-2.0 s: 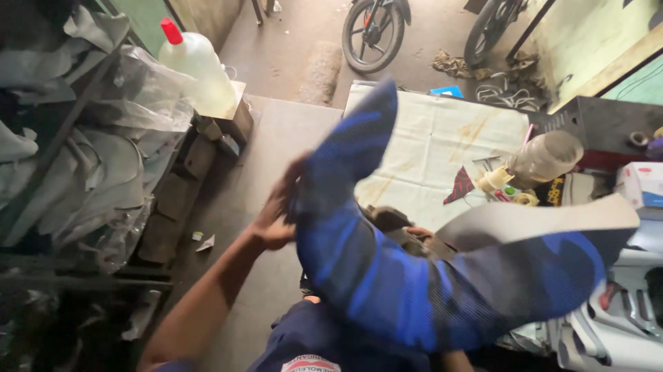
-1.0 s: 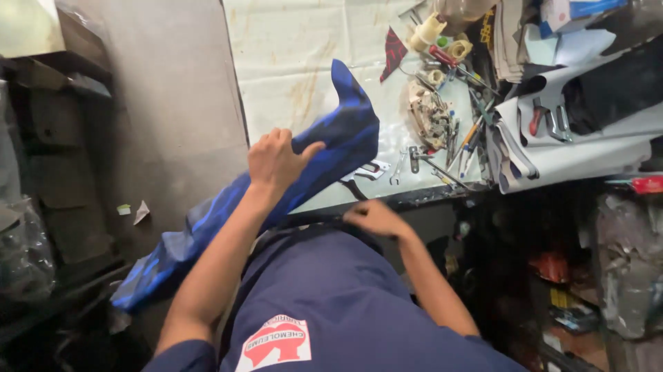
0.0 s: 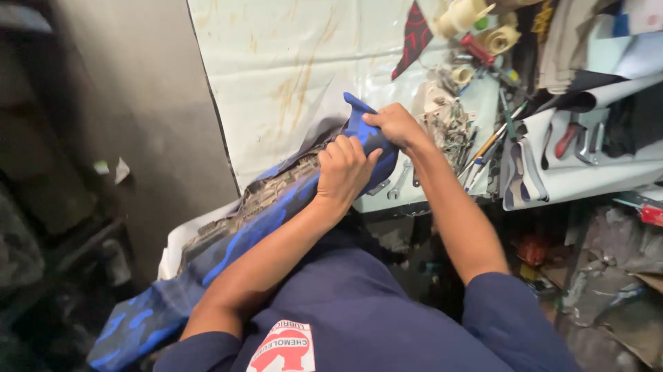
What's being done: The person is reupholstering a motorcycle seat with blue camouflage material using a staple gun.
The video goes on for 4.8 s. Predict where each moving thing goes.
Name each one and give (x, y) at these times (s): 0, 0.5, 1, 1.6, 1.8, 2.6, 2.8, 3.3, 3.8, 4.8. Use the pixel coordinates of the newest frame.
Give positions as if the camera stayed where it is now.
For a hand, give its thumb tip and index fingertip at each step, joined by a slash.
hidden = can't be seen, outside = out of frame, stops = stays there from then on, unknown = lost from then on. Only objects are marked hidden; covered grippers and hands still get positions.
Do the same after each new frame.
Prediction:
motorcycle seat with blue camouflage cover: (254, 222) (254, 219) (271, 215) (260, 186) (268, 181) (249, 166) (254, 151) (238, 166) (246, 175) (246, 174)
left hand: (378, 150)/(350, 154) (385, 168)/(366, 122) (381, 164)/(358, 114) (355, 184)/(361, 139) (360, 192)/(362, 141) (351, 194)/(364, 146) (348, 198)/(356, 171) (359, 204)/(354, 171) (362, 197)/(359, 181) (373, 206)/(363, 200)
right hand: (365, 115)/(369, 128) (358, 132)/(356, 139) (380, 111)/(372, 118) (373, 126)/(380, 111) (377, 150)/(371, 117) (403, 162)/(377, 147) (396, 183)/(364, 166) (381, 201)/(372, 191) (371, 185)/(375, 164) (412, 201)/(407, 194)

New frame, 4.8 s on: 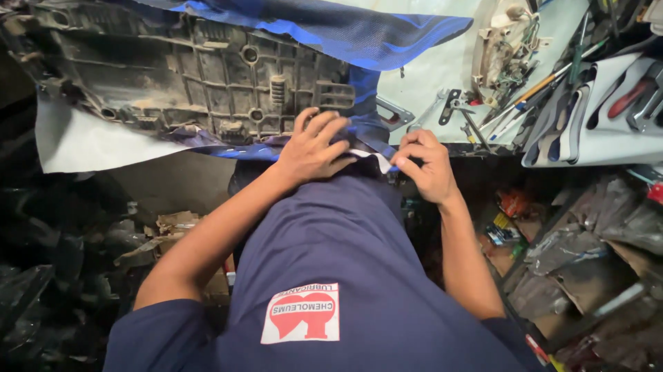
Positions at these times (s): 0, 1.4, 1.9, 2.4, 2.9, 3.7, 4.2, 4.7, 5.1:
motorcycle seat with blue camouflage cover: (197, 77) (189, 91) (187, 84) (187, 84) (182, 87) (187, 90) (184, 93) (196, 93) (186, 94)
left hand: (352, 159)/(343, 148) (350, 161)/(337, 146) (348, 143)/(335, 146) (352, 151)/(340, 137) (358, 137)/(347, 130) (352, 136)/(349, 125) (322, 142)/(313, 120) (341, 145)/(333, 136) (326, 122)/(318, 125)
right hand: (400, 164)/(397, 154) (362, 119)/(360, 133) (364, 94)/(368, 108) (358, 124)/(360, 117) (370, 118)/(371, 114) (364, 145)/(362, 135) (356, 137)/(354, 127) (352, 141)/(348, 134) (332, 118)/(337, 113)

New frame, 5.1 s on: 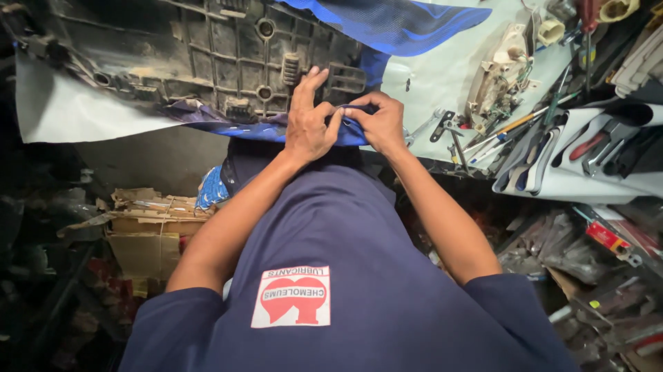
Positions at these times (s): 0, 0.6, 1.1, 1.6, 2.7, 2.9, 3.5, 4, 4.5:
motorcycle seat with blue camouflage cover: (202, 57) (207, 56) (215, 52) (210, 51) (204, 45) (193, 44) (188, 46) (192, 50) (182, 39)
metal staple gun: hidden (413, 142) (413, 142) (413, 142) (381, 130) (366, 115) (361, 113) (363, 114) (362, 120)
left hand: (340, 112)/(331, 114) (342, 105)/(297, 62) (354, 117)/(307, 63) (350, 106)/(311, 58) (343, 103)/(318, 57) (339, 100)/(316, 56) (335, 94)/(312, 53) (336, 102)/(314, 57) (332, 104)/(307, 49)
right hand: (344, 111)/(350, 107) (345, 107)/(355, 102) (352, 103)/(356, 103) (355, 97)/(360, 96) (405, 153)/(396, 140) (386, 134)/(376, 117) (381, 127)/(372, 105) (380, 130)/(374, 111) (384, 140)/(369, 121)

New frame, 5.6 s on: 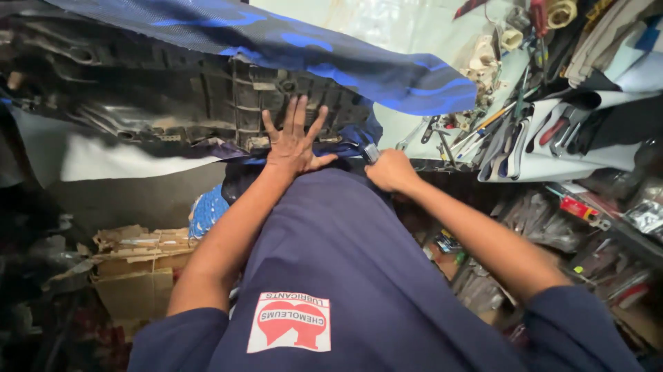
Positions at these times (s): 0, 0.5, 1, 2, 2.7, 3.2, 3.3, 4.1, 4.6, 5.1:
motorcycle seat with blue camouflage cover: (207, 88) (208, 80) (238, 84) (237, 190) (299, 153) (272, 101) (287, 95) (277, 123) (279, 132) (235, 159)
metal staple gun: (371, 154) (394, 179) (400, 146) stops
left hand: (335, 159)/(324, 106) (337, 157)/(317, 88) (332, 169)/(312, 108) (281, 225)/(267, 195) (231, 45)/(249, 70) (267, 34)/(246, 7) (283, 60)/(250, 17) (274, 50)/(254, 70) (272, 115)/(240, 84) (253, 198)/(226, 156)
right hand: (367, 167)/(379, 167) (387, 194)/(389, 194) (375, 132)/(387, 123) (319, 160)/(284, 146) (377, 199)/(351, 171) (359, 147)/(334, 125) (353, 143)/(328, 129) (259, 92)/(278, 48) (269, 97)/(279, 70) (342, 174)/(345, 115)

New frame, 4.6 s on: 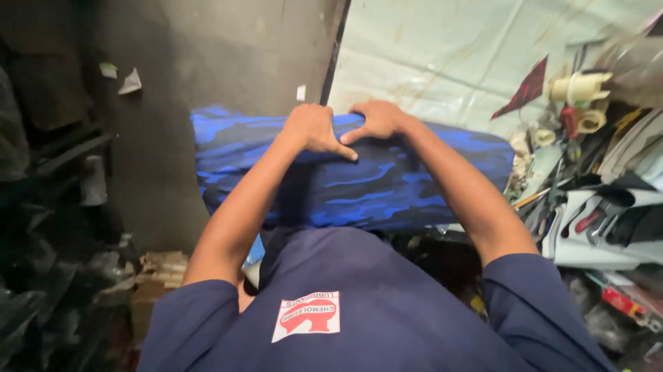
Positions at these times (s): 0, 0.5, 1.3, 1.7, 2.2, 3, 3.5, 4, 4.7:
motorcycle seat with blue camouflage cover: (347, 174) (321, 202) (355, 131) (352, 141) (355, 139) (364, 147) (360, 151) (347, 161) (350, 164)
metal staple gun: (434, 186) (434, 186) (434, 186) (434, 186) (434, 186) (450, 174) (438, 183) (360, 215) (360, 220)
left hand: (350, 162)/(320, 127) (336, 240)/(324, 204) (350, 192)/(361, 179) (359, 199)/(356, 192) (356, 190)/(354, 190) (373, 183)/(363, 174) (364, 190)/(355, 182) (359, 196)/(346, 185) (343, 203)/(339, 199)
right hand: (345, 143)/(351, 116) (410, 227)/(417, 174) (396, 194)/(404, 183) (388, 190)/(396, 190) (383, 186)/(389, 189) (429, 191)/(439, 185) (430, 196)/(442, 186) (360, 234)/(366, 222) (357, 232)/(364, 227)

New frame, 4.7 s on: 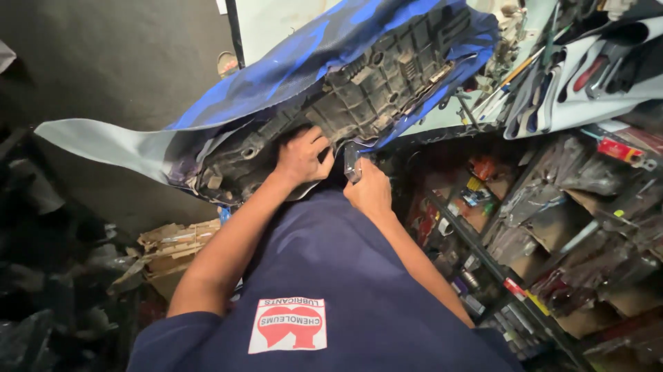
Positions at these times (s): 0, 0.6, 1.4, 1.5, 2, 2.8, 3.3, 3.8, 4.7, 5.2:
motorcycle seat with blue camouflage cover: (326, 109) (331, 102) (323, 112) (324, 116) (319, 115) (314, 102) (341, 87) (378, 17) (253, 75) (278, 131)
metal staple gun: (352, 163) (369, 173) (381, 192) (376, 196) (375, 214) (380, 212) (501, 186) (501, 186) hidden hidden
left hand: (330, 151)/(325, 148) (329, 156)/(324, 145) (333, 147)/(328, 145) (334, 149)/(328, 147) (332, 147)/(320, 146) (331, 141)/(318, 137) outside outside unknown
right hand: (353, 176)/(359, 168) (350, 177)/(357, 165) (361, 165)/(369, 159) (361, 163)/(367, 161) (377, 184)/(386, 177) (378, 180)/(387, 178) (422, 111)/(401, 92) (468, 35)/(443, 22) (196, 39)/(208, 18) (370, 138)/(373, 110)

